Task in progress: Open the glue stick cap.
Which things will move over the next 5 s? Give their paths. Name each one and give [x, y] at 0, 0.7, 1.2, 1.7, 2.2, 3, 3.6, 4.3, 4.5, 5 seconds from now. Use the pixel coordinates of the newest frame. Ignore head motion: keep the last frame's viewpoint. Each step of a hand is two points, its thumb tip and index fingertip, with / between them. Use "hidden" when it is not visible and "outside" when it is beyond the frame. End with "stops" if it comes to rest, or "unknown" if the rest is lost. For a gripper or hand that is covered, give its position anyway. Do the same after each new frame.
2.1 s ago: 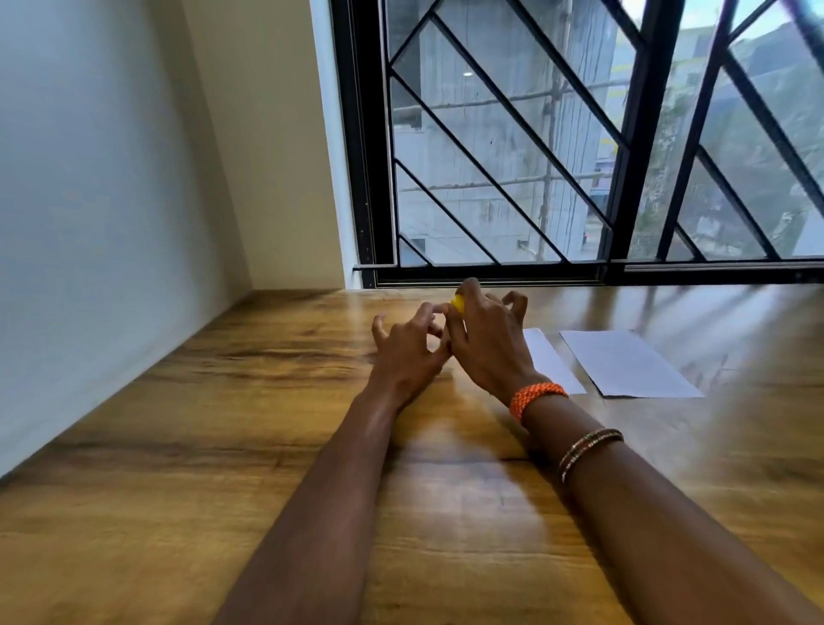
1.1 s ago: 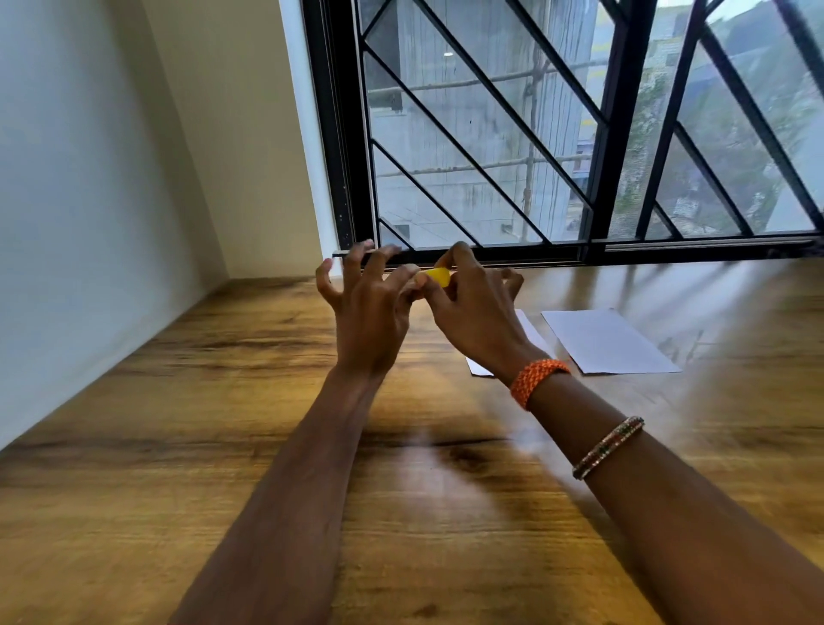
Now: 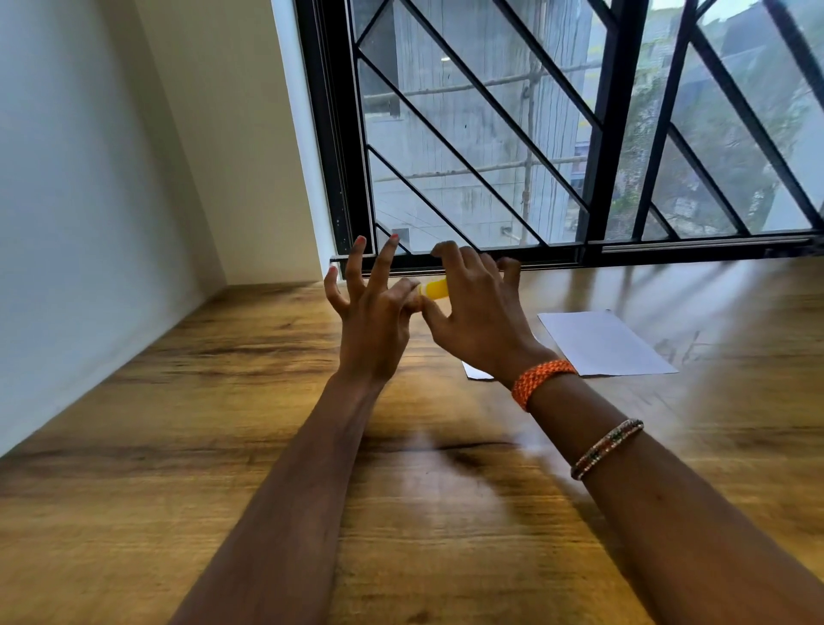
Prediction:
glue stick: [416, 294] [396, 296] [386, 293] [372, 294] [366, 287] [408, 269] [407, 262] [422, 271] [411, 264] [415, 268]
yellow glue stick cap: [436, 289] [498, 211] [453, 305] [382, 354] [389, 379] stops
left hand: [407, 298]/[413, 286] [387, 303]/[395, 287] [390, 295]/[382, 274] [382, 292]/[373, 288] [380, 273]/[370, 285] [414, 267]/[413, 274] [413, 244]/[411, 264] [429, 270]/[427, 261] [418, 249]/[415, 263] [418, 270]/[417, 263]
right hand: [423, 296]/[434, 259] [509, 233]/[488, 199] [431, 301]/[436, 308] [384, 350]/[376, 334] [374, 336]/[380, 312] [452, 286]/[449, 268] [421, 286]/[432, 257] [459, 261]/[442, 277] [428, 263]/[442, 247] [448, 268]/[442, 280]

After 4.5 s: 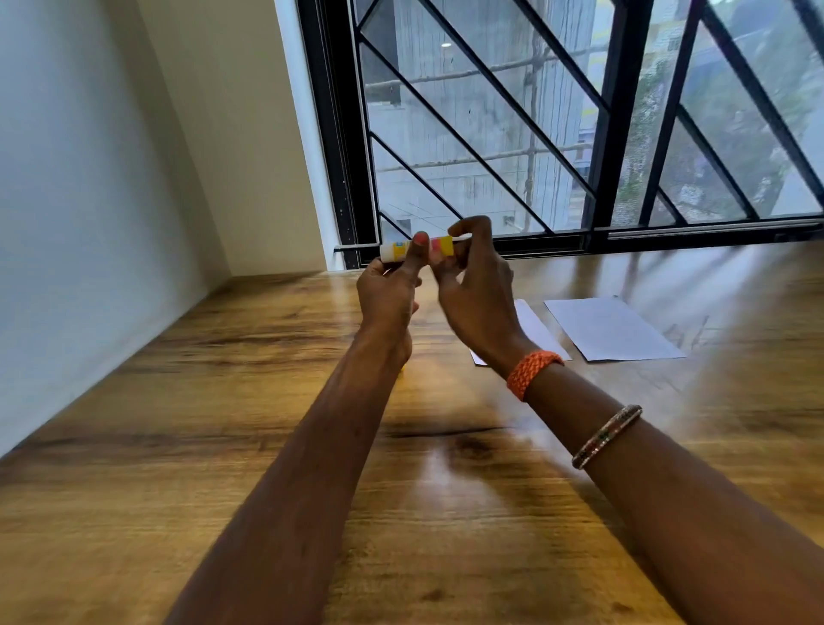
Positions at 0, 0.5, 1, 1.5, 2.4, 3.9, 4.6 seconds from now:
left hand: [425, 235]/[422, 250] [425, 257]/[424, 250] [424, 234]/[424, 252] [417, 235]/[429, 249] [412, 232]/[413, 246] [417, 249]/[414, 257] [414, 235]/[403, 260]
right hand: [435, 249]/[449, 233] [455, 254]/[449, 267] [426, 258]/[439, 243] [439, 268]/[443, 249] [433, 264]/[446, 247] [433, 273]/[445, 248] [424, 279]/[438, 246]

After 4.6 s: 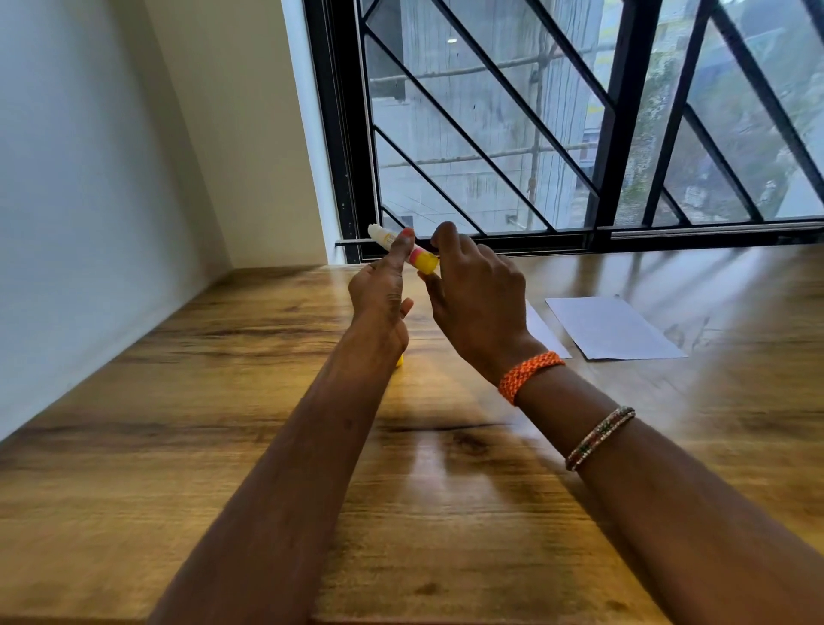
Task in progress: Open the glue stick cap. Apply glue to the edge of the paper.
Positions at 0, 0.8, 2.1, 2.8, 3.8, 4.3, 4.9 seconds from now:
glue stick: [404, 249] [405, 239] [448, 247] [542, 255] [494, 282] [510, 284] [510, 340]
white paper sheet: [541, 331] [541, 331] [541, 331] [517, 344] [495, 346] [502, 373] [512, 425]
left hand: [415, 230]/[404, 255] [412, 232]/[413, 252] [440, 246]/[443, 254] [508, 327]/[496, 338] [485, 347]/[489, 335] [485, 380]/[486, 363] [461, 439]/[461, 419]
right hand: [425, 274]/[439, 241] [407, 276]/[411, 230] [446, 247]/[455, 249] [551, 236]/[538, 267] [501, 259]/[491, 297] [494, 279]/[504, 282] [492, 331]/[494, 338]

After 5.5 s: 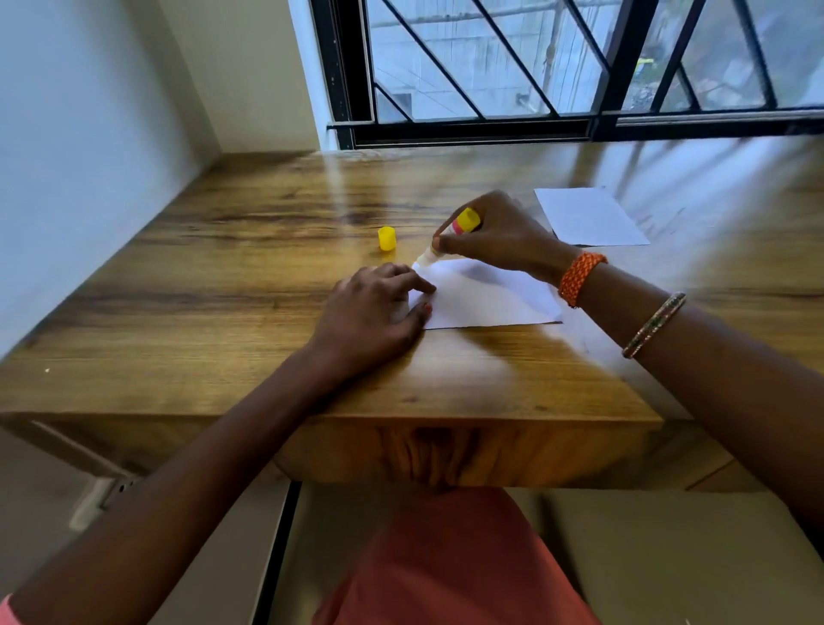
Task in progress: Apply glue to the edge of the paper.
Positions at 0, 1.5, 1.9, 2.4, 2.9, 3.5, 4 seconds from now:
glue stick: [449, 236] [494, 229] [522, 228] [555, 227] [551, 228] [548, 233] [562, 259]
left hand: [430, 306]/[432, 289] [429, 305]/[432, 288] [429, 305]/[433, 290] [427, 305]/[434, 291] [445, 280]/[465, 252] [500, 280]/[506, 260] [500, 280]/[504, 262]
right hand: [434, 243]/[440, 243] [478, 235]/[498, 238] [505, 233]/[525, 236] [535, 233]/[553, 238] [533, 228]/[554, 234] [527, 226]/[557, 235] [545, 250]/[565, 267]

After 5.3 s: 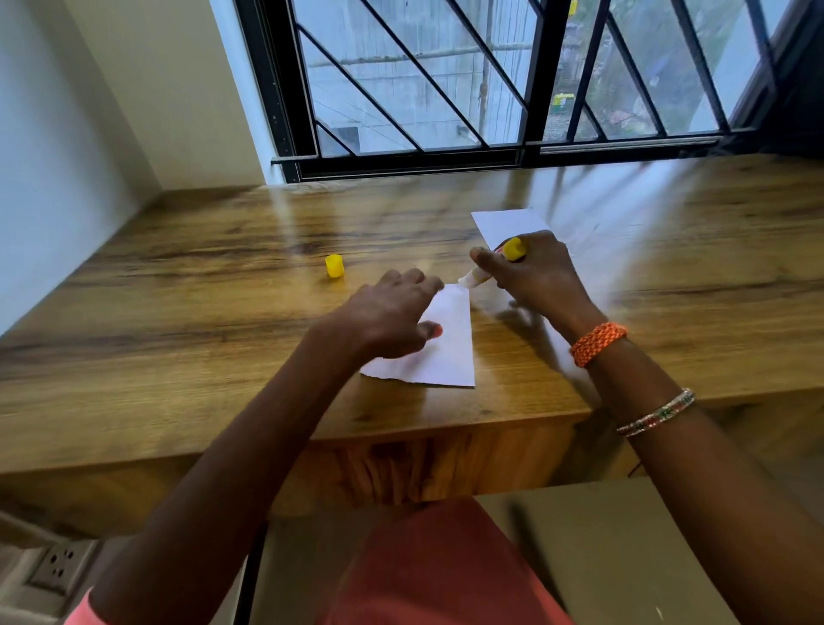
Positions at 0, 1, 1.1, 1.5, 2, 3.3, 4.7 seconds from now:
glue stick: [491, 263] [471, 270] [472, 275] [477, 299] [473, 327] [484, 283] [469, 288]
white paper sheet: [427, 338] [427, 330] [427, 330] [427, 330] [427, 330] [394, 328] [409, 344]
left hand: [442, 323]/[441, 282] [440, 331]/[442, 292] [440, 332]/[442, 292] [440, 331]/[441, 293] [440, 330]/[441, 291] [427, 331]/[421, 296] [430, 326]/[432, 294]
right hand: [473, 245]/[482, 271] [459, 260]/[481, 272] [461, 265]/[482, 280] [460, 281]/[492, 298] [453, 304]/[479, 315] [469, 278]/[472, 275] [451, 289]/[453, 285]

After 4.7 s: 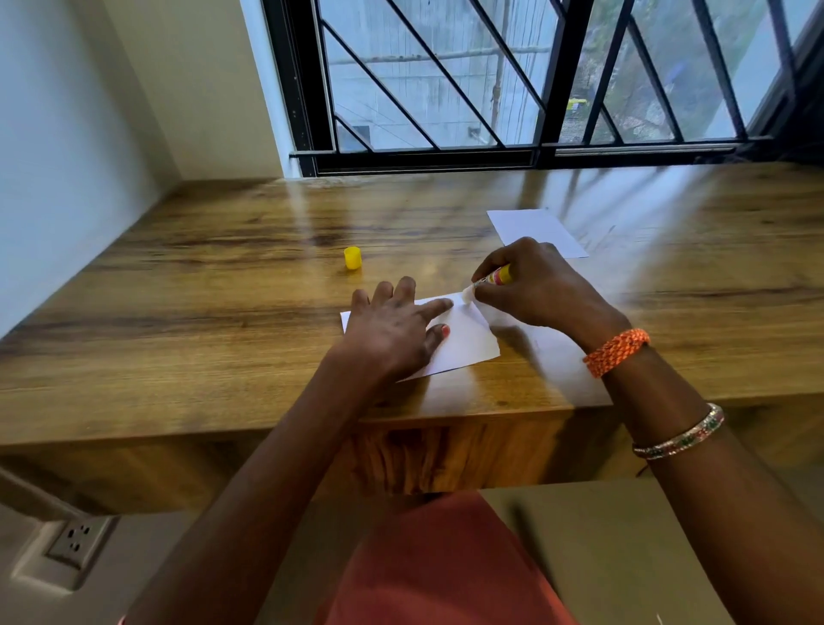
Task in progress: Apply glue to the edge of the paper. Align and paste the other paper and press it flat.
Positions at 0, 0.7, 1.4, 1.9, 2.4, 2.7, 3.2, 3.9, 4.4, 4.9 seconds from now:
glue stick: [491, 281] [500, 325] [498, 217] [393, 173] [349, 201] [344, 209] [355, 197] stops
white paper sheet: [424, 338] [422, 319] stops
white paper sheet: [534, 231] [534, 231] [534, 231] [534, 231] [534, 231] [534, 231] [534, 231] [534, 231] [534, 231] [525, 212]
left hand: [448, 318]/[449, 288] [447, 320]/[449, 288] [419, 280]/[426, 251] [297, 228]/[315, 229] [315, 231]/[329, 230] [312, 231]/[326, 232] [360, 203]/[369, 216] [498, 212]/[502, 215] [493, 212]/[492, 220] [498, 190]/[484, 167]
right hand: [470, 283]/[471, 279] [476, 307]/[492, 320] [506, 203]/[485, 227] [390, 184]/[388, 190] [351, 214]/[347, 203] [346, 219]/[350, 206] [434, 177]/[443, 170] [541, 201]/[545, 204] [545, 202]/[548, 206] [519, 153]/[513, 154]

